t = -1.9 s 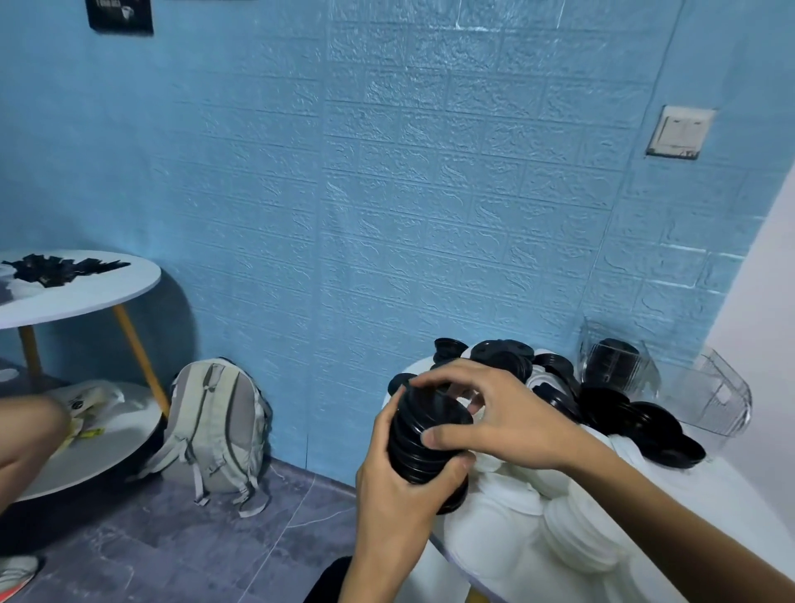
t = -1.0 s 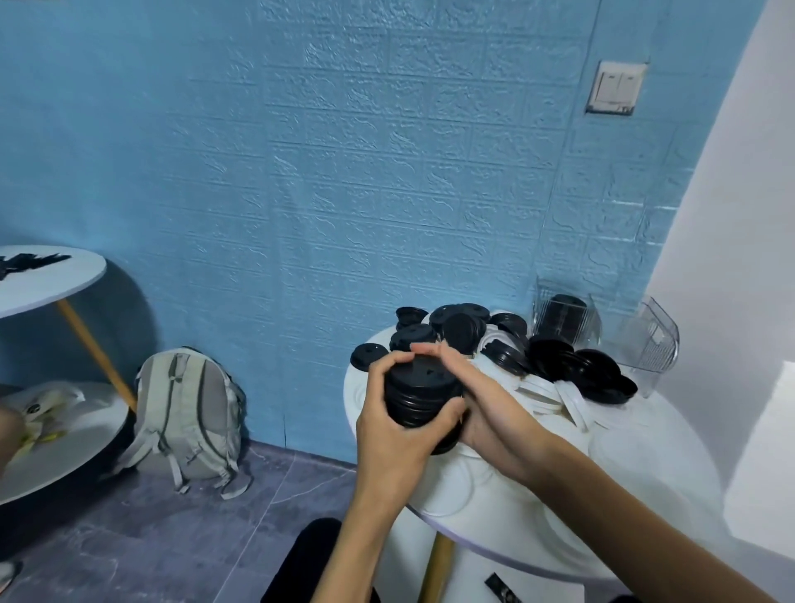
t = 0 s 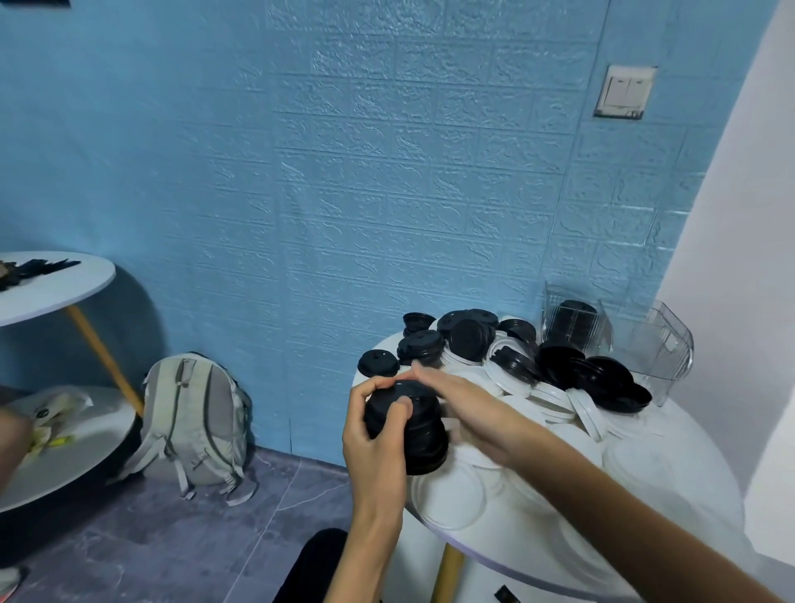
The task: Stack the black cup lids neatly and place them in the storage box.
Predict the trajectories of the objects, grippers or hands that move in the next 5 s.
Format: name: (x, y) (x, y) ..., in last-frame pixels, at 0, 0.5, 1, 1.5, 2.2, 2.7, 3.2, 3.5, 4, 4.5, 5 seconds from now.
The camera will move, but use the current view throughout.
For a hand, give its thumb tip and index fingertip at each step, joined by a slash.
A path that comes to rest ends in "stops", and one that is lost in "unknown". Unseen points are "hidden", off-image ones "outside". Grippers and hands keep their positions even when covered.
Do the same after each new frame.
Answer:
tall stack of black cup lids: (412, 426) (372, 427) (357, 422) (374, 421) (446, 419) (452, 413) (444, 426) (423, 422) (412, 408) (413, 408) (438, 410)
black cup lid: (378, 363) (378, 363) (365, 364) (372, 323) (449, 382) hidden hidden hidden hidden hidden hidden
black cup lid: (421, 344) (421, 344) (421, 344) (421, 344) (421, 344) (421, 344) (421, 344) (421, 344) (414, 345) (422, 297) (431, 362)
left hand: (408, 403)/(402, 383) (368, 408)/(359, 389) (352, 403)/(346, 386) (368, 390)/(361, 381) (456, 392)/(425, 358) (444, 375)/(439, 355) (431, 400)/(430, 376) (410, 399)/(410, 376) (402, 385)/(401, 366) (400, 382)/(404, 366) (410, 362)/(416, 364)
right hand: (410, 366)/(388, 381) (351, 353)/(364, 329) (355, 367)/(358, 351) (366, 297)/(362, 299) (454, 348)/(417, 353) (455, 375)/(432, 365) (440, 370)/(422, 384) (414, 324)/(423, 317) (399, 348)/(414, 337) (409, 297)/(412, 289) (416, 370)/(409, 340)

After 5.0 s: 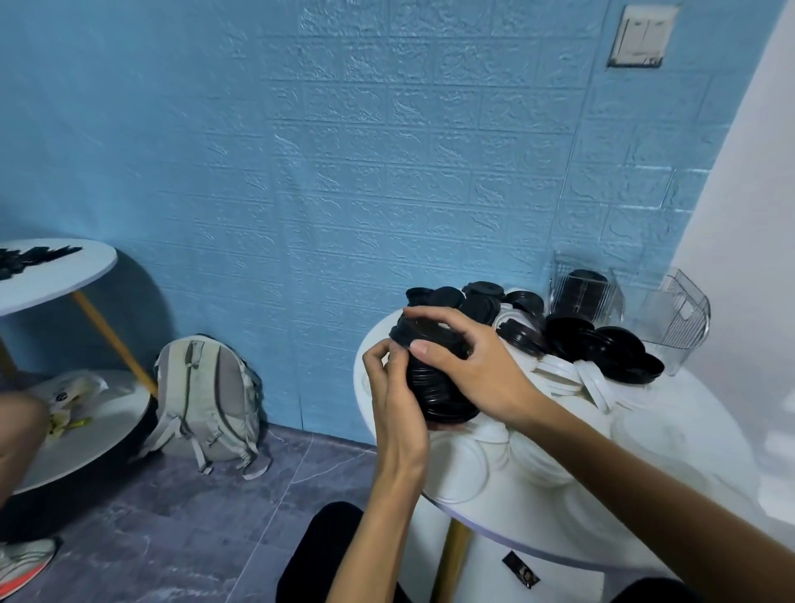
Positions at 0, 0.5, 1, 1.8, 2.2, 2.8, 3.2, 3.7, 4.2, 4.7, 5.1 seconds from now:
tall stack of black cup lids: (437, 385) (445, 381) (437, 391) (415, 396) (397, 389) (404, 386) (422, 379) (447, 389) (453, 382) (436, 393) (424, 369)
black cup lid: (445, 297) (445, 297) (445, 297) (440, 297) (438, 297) (436, 287) (421, 274) (442, 343) (445, 344) hidden hidden
left hand: (407, 337)/(413, 340) (414, 324)/(420, 319) (403, 349)/(425, 345) (375, 363)/(401, 349) (360, 359)/(383, 344) (371, 352)/(392, 342) (383, 343)/(410, 332) (395, 313)/(433, 321) (413, 340)/(442, 325) (396, 355)/(423, 341) (387, 334)/(413, 323)
right hand: (413, 346)/(406, 315) (435, 334)/(418, 337) (445, 353)/(417, 344) (414, 291)/(413, 280) (414, 303)/(427, 286) (427, 294)/(434, 279) (406, 271)/(409, 254) (423, 347)/(418, 324) (456, 336)/(429, 327) (433, 333)/(412, 348) (408, 300)/(414, 291)

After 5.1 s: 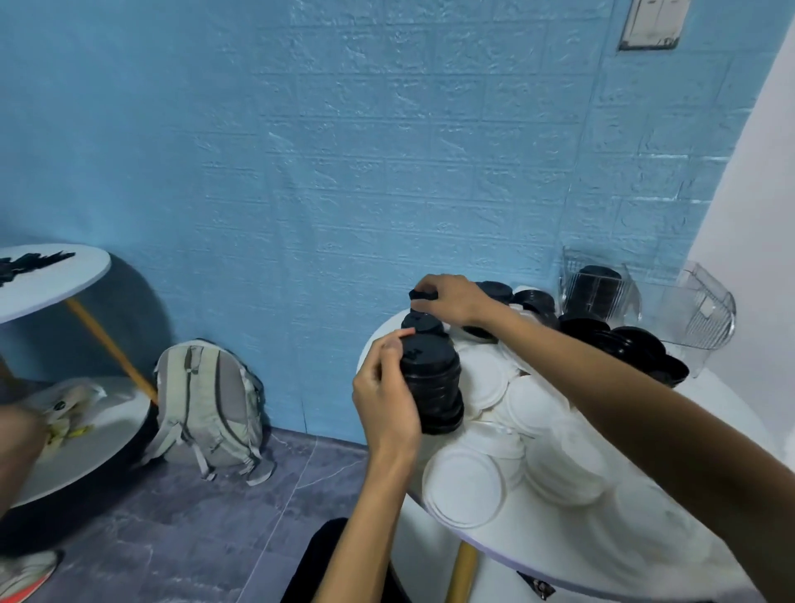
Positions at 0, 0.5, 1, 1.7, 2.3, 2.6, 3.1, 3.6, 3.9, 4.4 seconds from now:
tall stack of black cup lids: (431, 382) (416, 375) (409, 380) (446, 386) (443, 393) (435, 395) (394, 381) (387, 384) (392, 381) (425, 392)
black cup lid: (421, 322) (414, 315) (406, 283) (439, 338) (433, 352) hidden hidden hidden hidden hidden
black cup lid: (424, 339) (424, 339) (424, 339) (424, 339) (424, 339) (424, 339) (424, 339) (410, 328) (398, 282) (420, 332)
left hand: (391, 344)/(419, 331) (377, 337)/(404, 326) (368, 343)/(396, 334) (376, 313)/(411, 327) (391, 350)/(425, 333) (395, 338)/(420, 338) (353, 345)/(375, 338) (346, 346)/(369, 341) (350, 339)/(374, 336) (376, 324)/(408, 341)
right hand: (412, 303)/(417, 293) (393, 325)/(410, 307) (387, 283)/(401, 276) (423, 336)/(405, 317) (443, 350)/(415, 332) (425, 350)/(400, 332) (399, 317)/(410, 310) (409, 336)/(415, 335) (395, 280)/(390, 258) (412, 314)/(398, 307)

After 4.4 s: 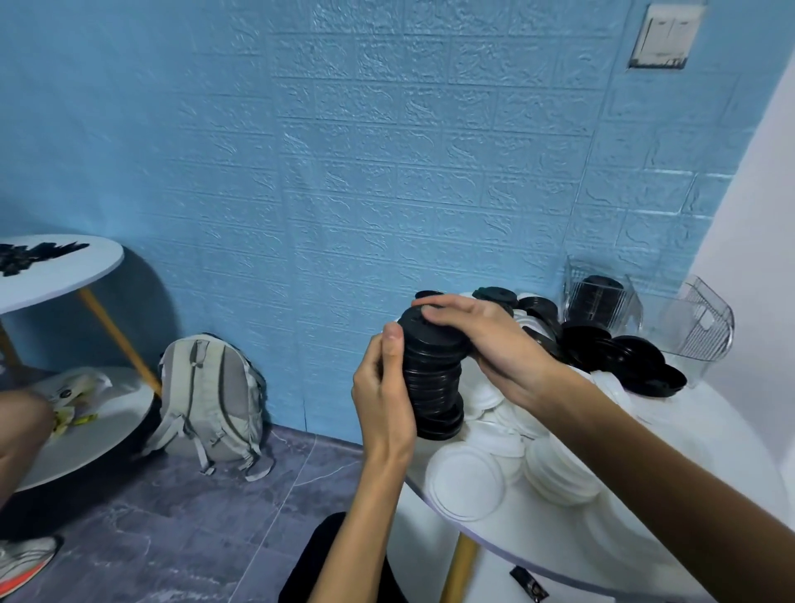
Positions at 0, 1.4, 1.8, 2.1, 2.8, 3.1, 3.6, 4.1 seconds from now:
tall stack of black cup lids: (434, 387) (424, 344) (418, 316) (413, 307) (406, 313) (400, 312) (421, 318) (498, 378)
short stack of black cup lids: (429, 296) (429, 296) (429, 296) (435, 290) (426, 295) (413, 283) (436, 206) (529, 290)
left hand: (391, 320)/(418, 339) (391, 303)/(408, 303) (392, 280)/(406, 283) (391, 274)/(404, 278) (384, 280)/(400, 282) (378, 280)/(394, 282) (401, 267)/(418, 278) (474, 290)/(484, 315)
right hand: (422, 313)/(410, 306) (421, 253)/(420, 253) (418, 283)/(425, 270) (413, 299)/(420, 278) (424, 320)/(422, 300) (405, 311)/(403, 286) (430, 256)/(425, 215) (501, 353)/(456, 293)

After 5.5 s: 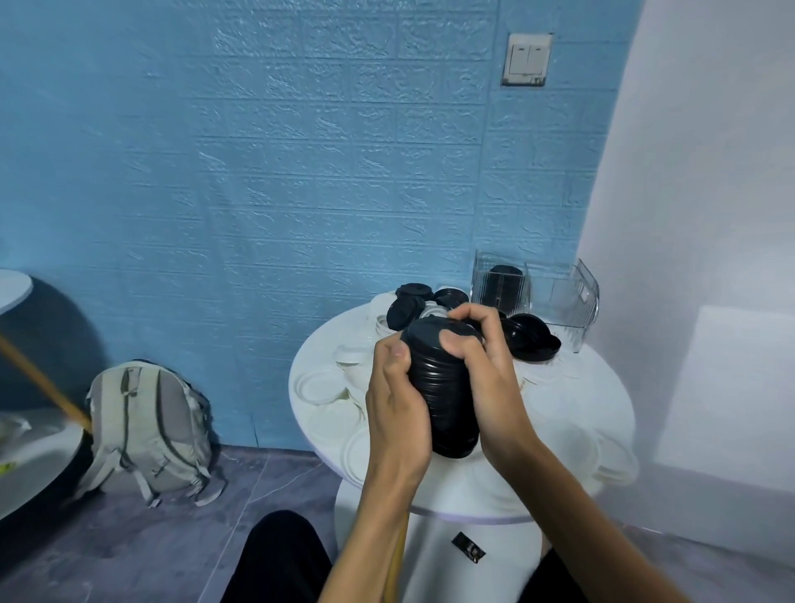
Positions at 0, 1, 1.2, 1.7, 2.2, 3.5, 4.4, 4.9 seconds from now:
tall stack of black cup lids: (441, 385) (433, 416) (428, 404) (443, 395) (443, 403) (411, 392) stops
black cup lid: (439, 331) (439, 331) (439, 331) (439, 331) (439, 331) (438, 331) (434, 323) (439, 307)
left hand: (396, 343)/(428, 341) (399, 379)/(424, 379) (391, 373)/(419, 358) (422, 347)/(436, 347) (415, 372)/(439, 355) (402, 348)/(401, 343) (397, 351)/(396, 343) (394, 351)/(397, 344)
right hand: (442, 340)/(446, 321) (457, 373)/(426, 374) (445, 356)/(420, 350) (460, 354)/(439, 363) (457, 365)/(435, 362) (424, 311)/(448, 307) (416, 335)/(437, 343) (424, 318)/(436, 306)

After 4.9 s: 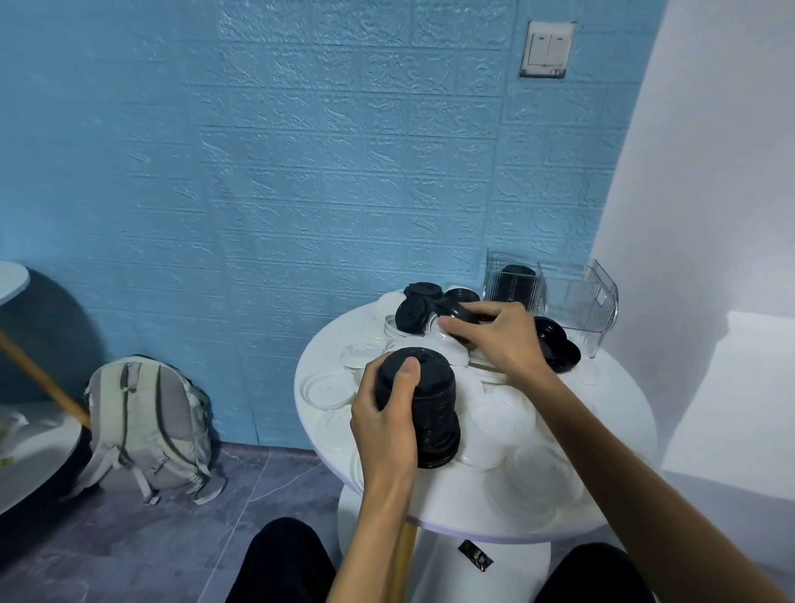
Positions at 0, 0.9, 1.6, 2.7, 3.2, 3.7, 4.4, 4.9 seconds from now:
tall stack of black cup lids: (426, 405) (453, 405) (462, 395) (540, 226) (541, 204) (526, 243) (521, 253) (519, 259)
black cup lid: (455, 310) (447, 347) hidden hidden hidden hidden hidden hidden
left hand: (413, 360)/(414, 351) (417, 336)/(448, 347) (435, 343)/(450, 336) (530, 184)/(532, 199) (533, 168)/(532, 193) (519, 217)/(526, 234) (511, 222)/(522, 241) (511, 240)/(519, 234)
right hand: (440, 322)/(452, 309) (467, 343)/(439, 338) (486, 338)/(455, 316) (559, 190)/(535, 203) (556, 172)/(539, 186) (538, 218)/(522, 230) (529, 226)/(519, 244) (529, 241)/(527, 241)

